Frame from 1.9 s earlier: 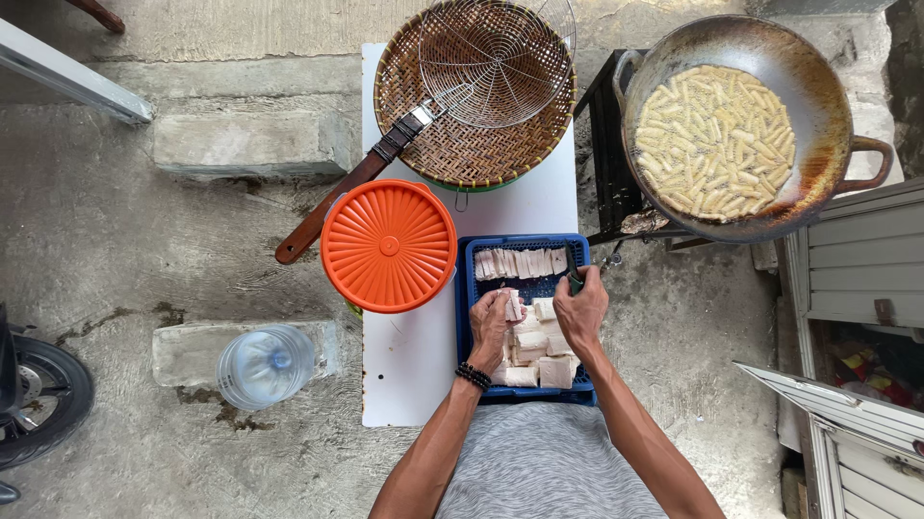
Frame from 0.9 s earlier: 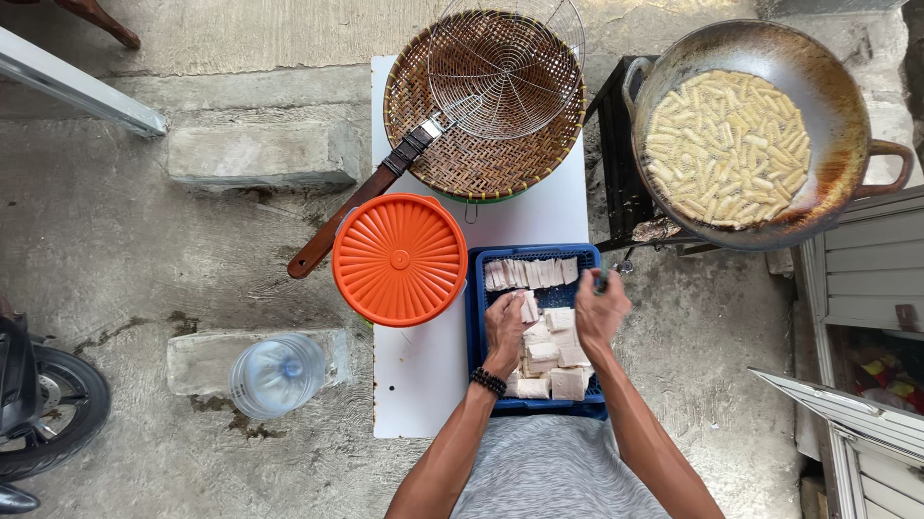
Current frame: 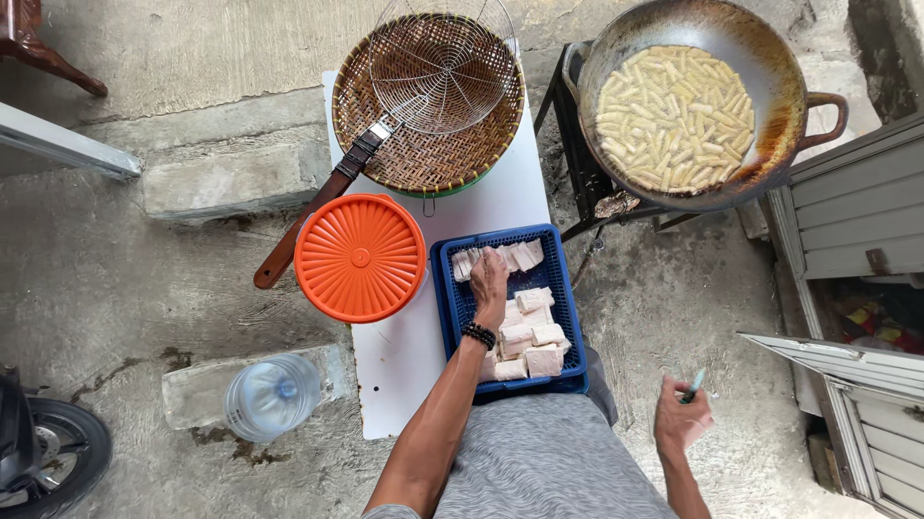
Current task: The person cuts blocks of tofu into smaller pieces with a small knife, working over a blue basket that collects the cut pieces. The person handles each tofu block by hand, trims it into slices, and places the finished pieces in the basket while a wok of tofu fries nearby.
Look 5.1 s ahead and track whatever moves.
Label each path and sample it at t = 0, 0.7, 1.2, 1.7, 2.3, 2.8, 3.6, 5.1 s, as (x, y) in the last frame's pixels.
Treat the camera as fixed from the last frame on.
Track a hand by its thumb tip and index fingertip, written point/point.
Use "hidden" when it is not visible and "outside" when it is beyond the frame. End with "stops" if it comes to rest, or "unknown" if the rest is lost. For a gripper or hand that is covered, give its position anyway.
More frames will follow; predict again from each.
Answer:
small green-handled knife: (693, 385) (646, 374) (648, 387) (627, 348) (519, 326) (515, 320) (509, 312) (510, 306)
white tofu block: (543, 360) (549, 347) (554, 338) (537, 346) (487, 308) (487, 311) (479, 307) (480, 287)
left hand: (486, 235)/(503, 252) (540, 373)/(563, 354) (533, 367)/(557, 354) (535, 351)/(539, 331) (492, 297)/(497, 276) (494, 302)/(501, 280) (495, 300)/(492, 283) (488, 281)/(493, 264)
right hand: (667, 366)/(676, 378) (626, 367)/(630, 363) (630, 379)/(632, 378) (614, 351)/(614, 333) (513, 331)/(516, 322) (514, 329)/(518, 328) (510, 327)/(513, 328) (506, 308)/(506, 303)

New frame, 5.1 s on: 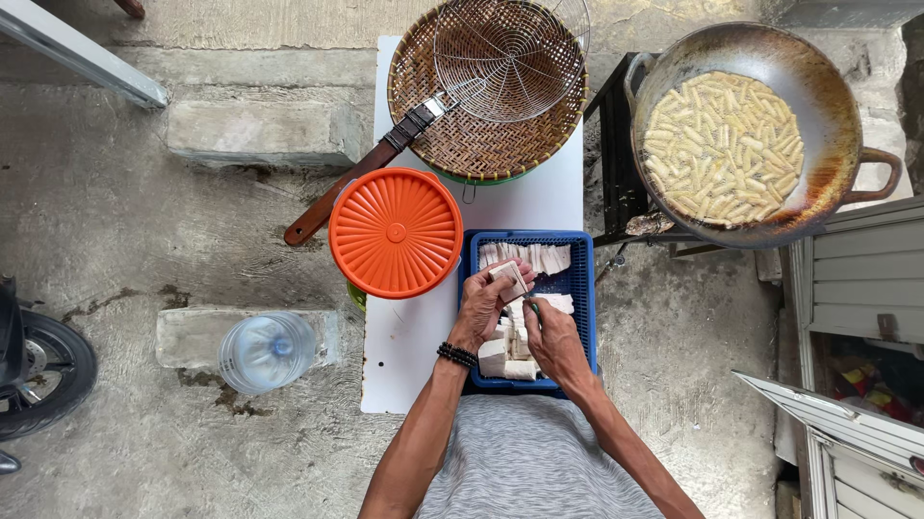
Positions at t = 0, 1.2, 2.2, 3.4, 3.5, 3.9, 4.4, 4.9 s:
small green-handled knife: (530, 304) (529, 288) (542, 260) (526, 288) (523, 288) (541, 294) (537, 250) (520, 294)
white tofu block: (507, 281) (506, 280) (496, 280) (500, 277) (501, 277) (503, 278) (491, 267) (504, 275)
left hand: (512, 276)/(518, 260) (519, 277)/(517, 260) (499, 268)/(498, 259) (512, 271)/(510, 255) (513, 275)/(511, 257) (514, 275)/(512, 261) (502, 267)/(490, 268) (506, 273)/(512, 260)
right hand: (527, 306)/(526, 301) (524, 304)/(519, 315) (521, 265)/(538, 255) (525, 301)/(524, 310) (522, 303)/(526, 313) (530, 294)/(531, 300) (511, 258)/(526, 249) (520, 306)/(519, 303)

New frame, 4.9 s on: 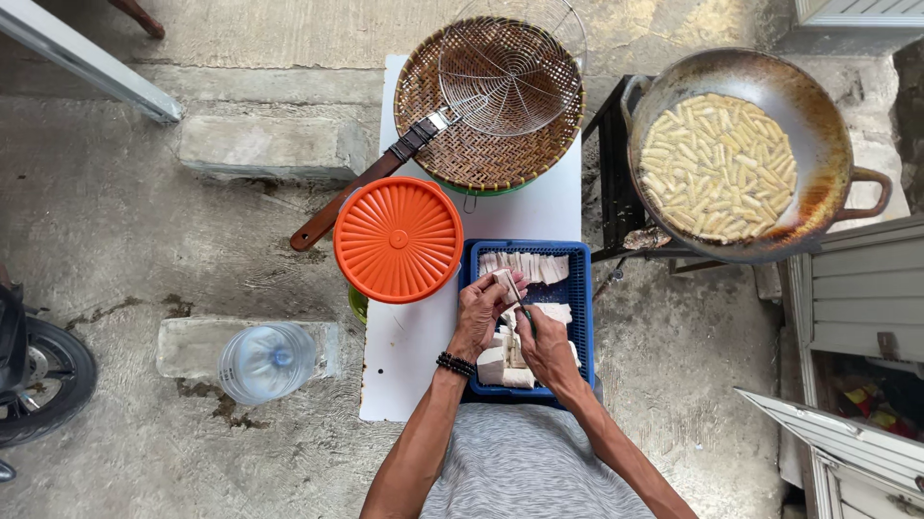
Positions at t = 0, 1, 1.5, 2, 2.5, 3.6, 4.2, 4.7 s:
small green-handled knife: (520, 303) (523, 299) (557, 296) (550, 264) (531, 305) (582, 270) (621, 335) (608, 350)
white tofu block: (504, 284) (497, 286) (508, 287) (510, 285) (517, 282) (528, 271) hidden hidden
left hand: (506, 282)/(512, 270) (515, 284)/(512, 268) (519, 285)/(523, 273) (524, 283)/(516, 271) (524, 287)/(520, 272) (535, 273)/(532, 268) (557, 313)/(556, 299) (559, 317)/(561, 306)
right hand: (519, 314)/(518, 312) (522, 314)/(525, 318) (536, 296)/(541, 296) (529, 268)/(545, 255) (530, 317)/(529, 317) (561, 265)/(578, 258) (605, 336)/(614, 330) (595, 350)/(602, 344)

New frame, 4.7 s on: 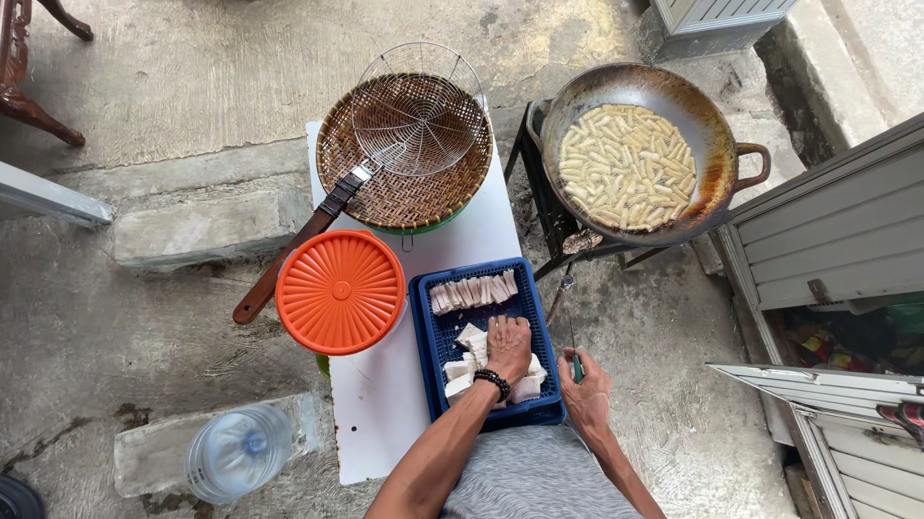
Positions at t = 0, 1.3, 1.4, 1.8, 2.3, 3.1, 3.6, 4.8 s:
small green-handled knife: (575, 356) (549, 345) (543, 347) (519, 354) (490, 340) (490, 339) (495, 332) (509, 339)
left hand: (521, 336)/(521, 324) (491, 336)/(484, 318) (487, 335)/(476, 312) (468, 318)/(457, 308) (467, 319)/(471, 301) (474, 323)/(483, 303) (473, 319)/(475, 312) (474, 334)/(482, 328)
right hand: (562, 359)/(568, 352) (534, 343)/(536, 332) (527, 345)/(530, 334) (504, 352)/(505, 339) (489, 352)/(492, 351) (489, 351)/(497, 356) (493, 346)/(490, 355) (514, 351)/(529, 352)

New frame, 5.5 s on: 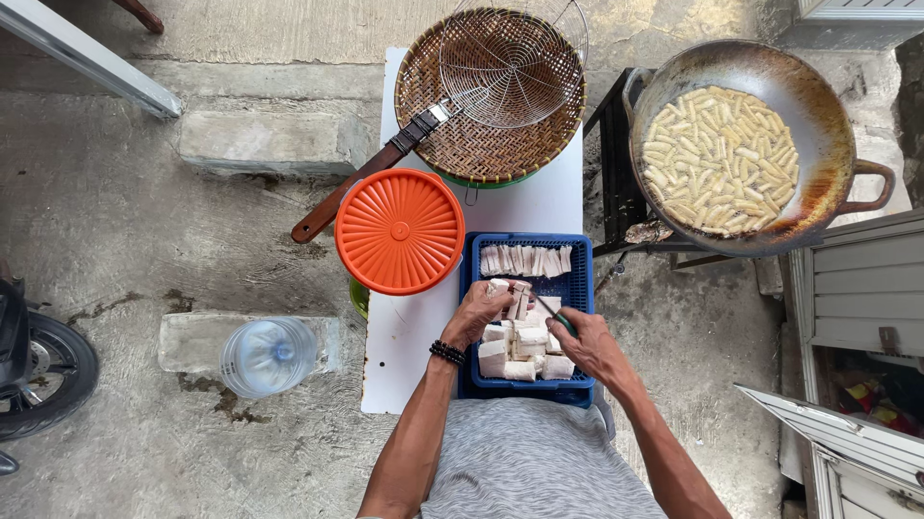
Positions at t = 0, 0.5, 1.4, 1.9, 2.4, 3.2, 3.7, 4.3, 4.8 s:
small green-handled knife: (554, 314) (554, 281) (542, 312) (529, 306) stops
white tofu block: (510, 296) (523, 292) (507, 282) (512, 277) (510, 277) (516, 280) (508, 293) (506, 283) (506, 283)
left hand: (516, 297)/(525, 291) (532, 302)/(527, 309) (511, 279)/(519, 270) (516, 281)/(522, 261) (513, 279)/(520, 260) (519, 284)/(532, 261) (509, 281)/(530, 276) (520, 285)/(524, 269) (517, 281)/(522, 266)
right hand: (549, 319)/(556, 330) (530, 292)/(534, 278) (535, 311)/(532, 312) (527, 315)/(528, 313) (525, 316)/(527, 314) (526, 314)/(529, 321) (529, 318)/(515, 329) (531, 317)/(533, 324) (528, 318)/(528, 322)

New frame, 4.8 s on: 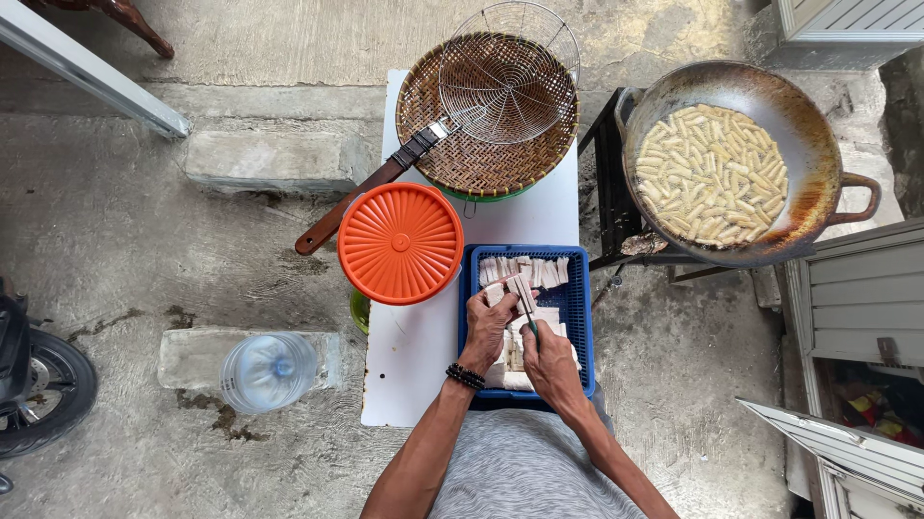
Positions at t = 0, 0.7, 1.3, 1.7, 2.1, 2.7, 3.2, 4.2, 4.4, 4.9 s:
small green-handled knife: (528, 314) (540, 314) (543, 312) (542, 312) (544, 316) (561, 305) (543, 268) (527, 309) stops
white tofu block: (505, 294) (504, 299) (508, 299) (509, 302) (506, 303) (503, 302) (512, 276) (506, 286) (510, 287) (511, 292)
left hand: (515, 291)/(520, 277) (516, 297)/(524, 293) (516, 302)/(523, 297) (518, 305)/(527, 300) (512, 304)/(517, 290) (505, 288)/(511, 292) (526, 268)/(534, 274) (510, 288)/(510, 275) (515, 291)/(515, 276) (515, 293)/(520, 276)
right hand: (527, 328)/(528, 333) (539, 331)/(535, 337) (556, 329)/(568, 335) (551, 328)/(562, 333) (550, 330)/(559, 343) (538, 318)/(546, 316) (517, 274)/(524, 271) (526, 324)/(529, 330) (527, 322)/(531, 330) (527, 324)/(521, 332)

